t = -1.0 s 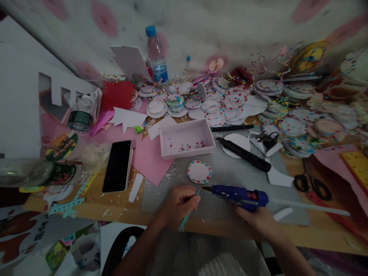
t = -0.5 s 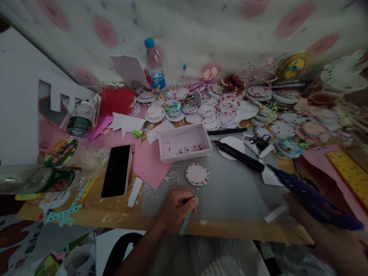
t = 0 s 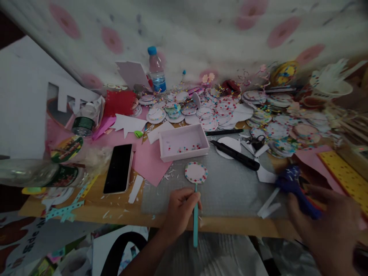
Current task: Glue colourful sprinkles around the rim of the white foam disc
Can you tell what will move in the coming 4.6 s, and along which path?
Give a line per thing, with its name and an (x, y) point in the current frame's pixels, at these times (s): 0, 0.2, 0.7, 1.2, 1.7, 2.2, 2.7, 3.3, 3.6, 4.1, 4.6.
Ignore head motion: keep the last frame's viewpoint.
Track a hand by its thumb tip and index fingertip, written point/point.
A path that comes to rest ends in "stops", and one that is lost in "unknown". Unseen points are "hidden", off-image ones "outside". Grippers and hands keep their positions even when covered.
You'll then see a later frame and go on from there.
blue hot glue gun: (282, 188) (293, 186) stops
teal tweezers: (195, 215) (212, 216) (237, 195) (234, 189) (228, 188) (229, 185) (229, 185) (226, 190) (225, 190) (228, 189) (235, 184)
left hand: (200, 191)/(199, 211) (211, 193)/(210, 209) (201, 183)/(203, 197) (196, 184)/(197, 174) (194, 183)/(197, 181) (195, 183)/(197, 182) (195, 183)/(197, 182) (195, 183)/(197, 182) (195, 183)/(198, 183) (195, 183)/(197, 183) (194, 182)/(197, 180)

